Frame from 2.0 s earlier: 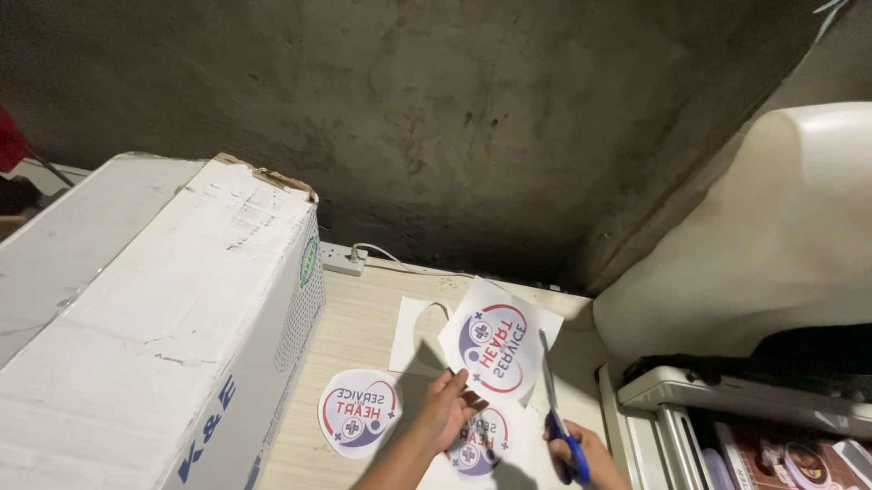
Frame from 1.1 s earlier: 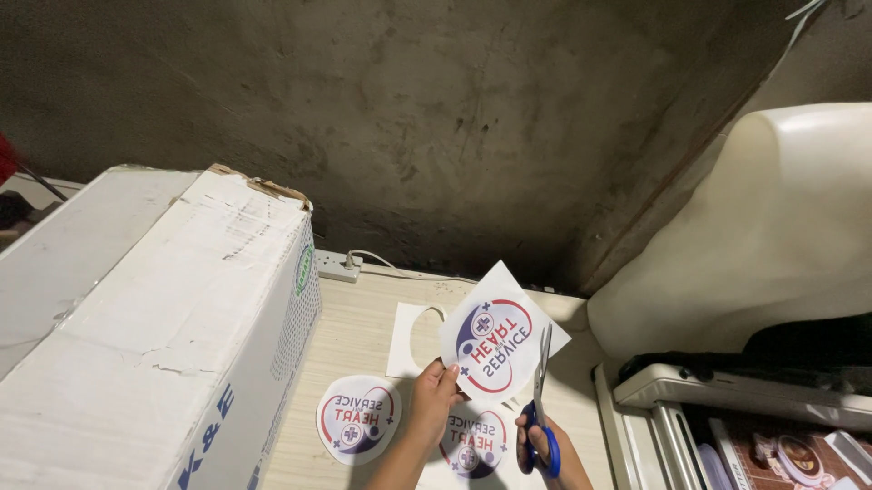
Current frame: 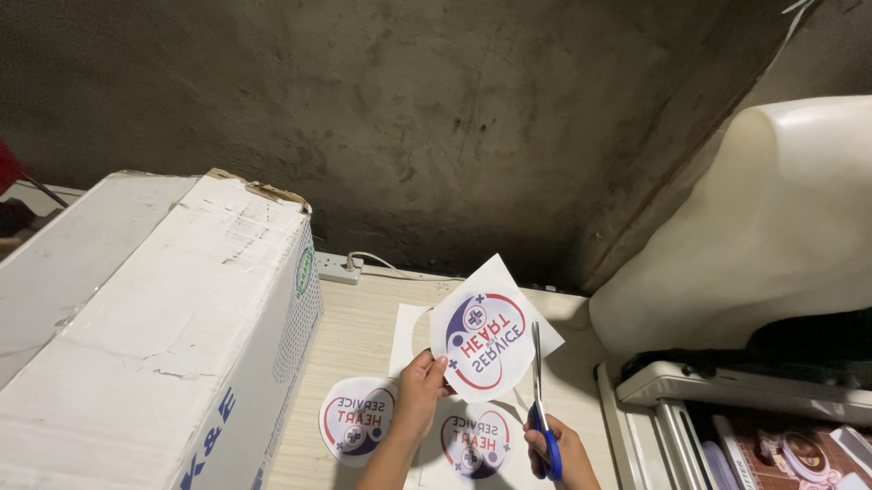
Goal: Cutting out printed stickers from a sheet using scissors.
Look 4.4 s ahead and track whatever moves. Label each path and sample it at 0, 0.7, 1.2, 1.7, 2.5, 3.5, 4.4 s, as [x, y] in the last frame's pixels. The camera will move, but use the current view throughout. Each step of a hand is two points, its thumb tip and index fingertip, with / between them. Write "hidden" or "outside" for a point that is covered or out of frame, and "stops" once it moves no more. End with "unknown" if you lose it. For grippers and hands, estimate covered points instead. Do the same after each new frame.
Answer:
blue-handled scissors: [538, 403] [536, 404] [539, 388] [540, 386] [546, 387] [541, 389] [538, 388]
left hand: [444, 357]/[457, 356] [437, 353]/[449, 355] [440, 334]/[451, 337] [438, 325]/[449, 326] [439, 318]/[448, 324] [432, 315]/[439, 316] [443, 320]/[445, 319]
right hand: [525, 427]/[526, 432] [528, 435]/[522, 432] [529, 410]/[528, 417] [528, 411]/[531, 416] [536, 410]/[541, 416] [534, 417]/[537, 419] [542, 414]/[532, 416]

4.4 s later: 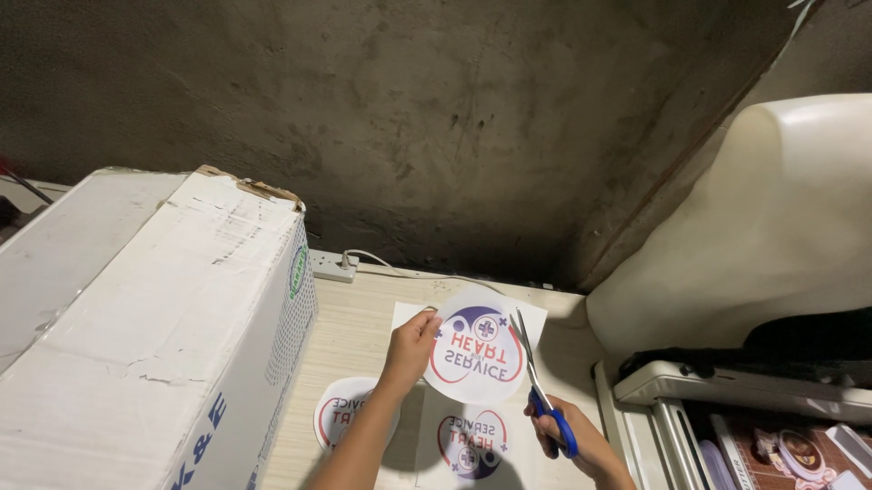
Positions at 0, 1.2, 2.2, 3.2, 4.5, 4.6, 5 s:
blue-handled scissors: [535, 388] [541, 394] [545, 397] [551, 404] [552, 406] stops
Service Heart logo sticker sheet: [477, 347] [479, 363] [477, 374] [485, 351] [484, 355] [484, 355] [485, 366]
left hand: [439, 319]/[441, 319] [443, 323]/[447, 324] [451, 326]/[456, 326] [448, 364]/[456, 363] [443, 355]/[451, 359] stops
right hand: [539, 415]/[529, 416] [545, 423]/[535, 423] [551, 429]/[548, 429] [555, 434]/[545, 433] [550, 436]/[547, 437] [550, 437]/[547, 439] [560, 441]/[540, 439]

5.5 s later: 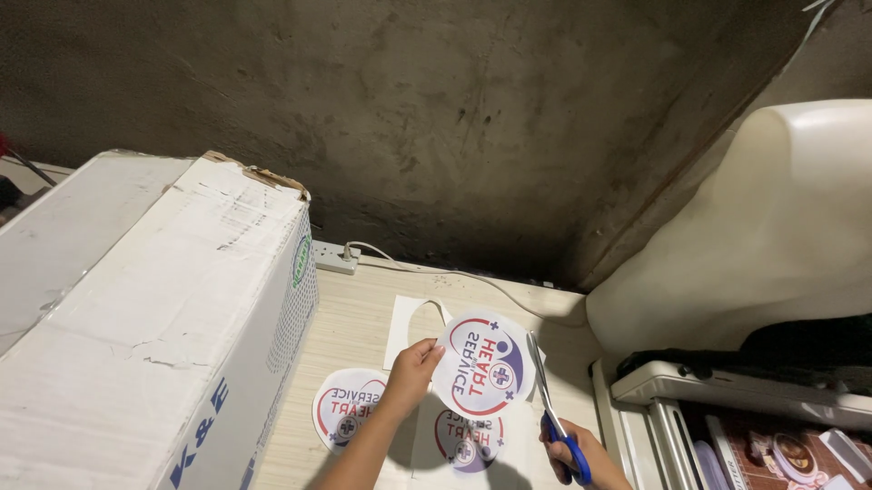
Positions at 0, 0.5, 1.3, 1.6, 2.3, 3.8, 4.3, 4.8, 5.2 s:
Service Heart logo sticker sheet: [482, 365] [476, 365] [476, 367] [474, 367] [474, 373] [475, 380] [474, 381] [474, 389] [473, 392]
right hand: [554, 439]/[545, 441] [546, 451]/[547, 448] [555, 453]/[545, 450] [549, 452]/[545, 452] [562, 452]/[537, 453] [553, 451]/[539, 450] [543, 453]/[541, 452] [556, 456]/[538, 451] [552, 454]/[541, 448]

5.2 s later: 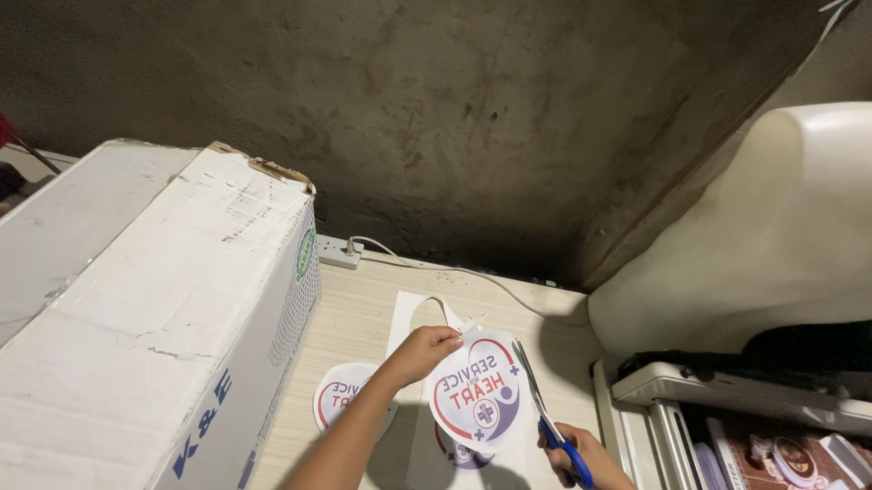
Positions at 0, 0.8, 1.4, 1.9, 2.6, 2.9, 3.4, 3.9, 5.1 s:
blue-handled scissors: [544, 415] [546, 414] [546, 413] [545, 407] [541, 404] [541, 405] [539, 404] [536, 412] [531, 436]
Service Heart logo sticker sheet: [476, 389] [476, 391] [476, 398] [481, 394] [474, 390] [470, 390] [462, 386] [391, 396] [357, 406]
left hand: [460, 342]/[463, 350] [462, 343]/[464, 349] [466, 349]/[467, 351] [468, 343]/[469, 348] [467, 342]/[468, 345] [466, 343]/[467, 348] [454, 340]/[456, 343] [398, 352]/[399, 355] [446, 436]/[433, 403]
right hand: [553, 452]/[542, 447] [553, 453]/[543, 445] [555, 448]/[543, 444] [556, 443]/[541, 435] [543, 439]/[542, 433] [544, 440]/[545, 436] [542, 437]/[545, 435] [525, 443]/[529, 443] [510, 452]/[528, 457]

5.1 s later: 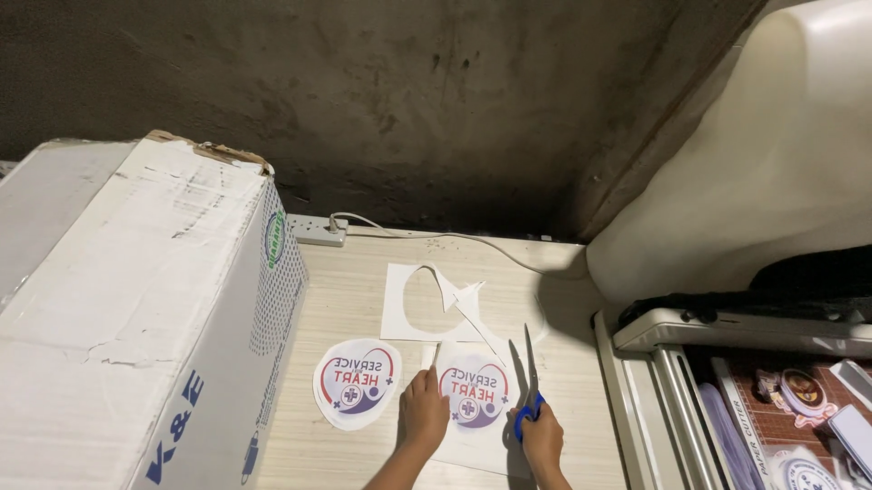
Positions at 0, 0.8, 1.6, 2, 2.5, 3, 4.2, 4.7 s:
blue-handled scissors: [531, 391] [533, 390] [488, 370] [494, 365] [494, 361] [494, 360] [513, 357] [509, 367]
Service Heart logo sticker sheet: [473, 393] [461, 386] [416, 313] [413, 309] [411, 301] [403, 296] [407, 308] [400, 309]
left hand: [447, 400]/[431, 370] [432, 383]/[424, 373] [398, 324]/[404, 320] [404, 323]/[412, 318] [409, 323]/[417, 319] [403, 317]/[410, 313] [407, 319]/[413, 319] [394, 313]/[399, 318]
right hand: [512, 408]/[530, 411] [519, 408]/[528, 410] [486, 408]/[469, 388] [489, 393]/[473, 379] [490, 385]/[475, 383] [483, 382]/[481, 392] [510, 387]/[505, 385] [501, 400]/[504, 400]

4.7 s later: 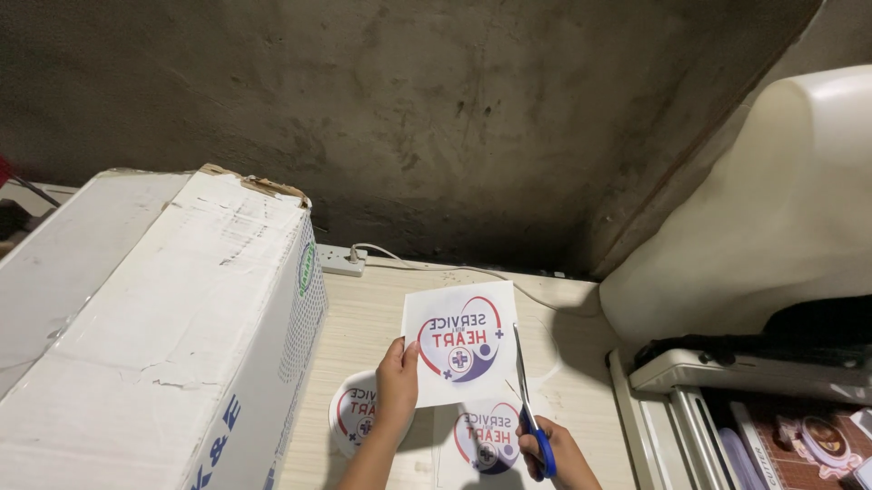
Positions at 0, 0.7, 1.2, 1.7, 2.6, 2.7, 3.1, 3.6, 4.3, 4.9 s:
blue-handled scissors: [526, 403] [533, 384] [539, 389] [551, 390] [569, 397] [566, 398] [567, 395] [570, 400] [565, 405] [562, 405]
Service Heart logo sticker sheet: [461, 342] [473, 346] [477, 356] [472, 365] [474, 369] [475, 374] [479, 377] [475, 380] [477, 391] [483, 395]
left hand: [417, 343]/[420, 349] [430, 341]/[430, 336] [430, 343]/[431, 345] [427, 347]/[430, 351] [427, 344]/[434, 343] [429, 346]/[437, 345] [436, 346]/[441, 343] [431, 342]/[438, 344] [435, 348]/[443, 349] [439, 352]/[448, 356]
right hand: [518, 436]/[519, 436] [533, 413]/[522, 415] [539, 417]/[526, 417] [557, 422]/[550, 423] [583, 432]/[578, 434] [587, 432]/[574, 434] [591, 430]/[579, 430] [592, 444]/[589, 437] [597, 446]/[576, 442] [579, 449]/[575, 442]

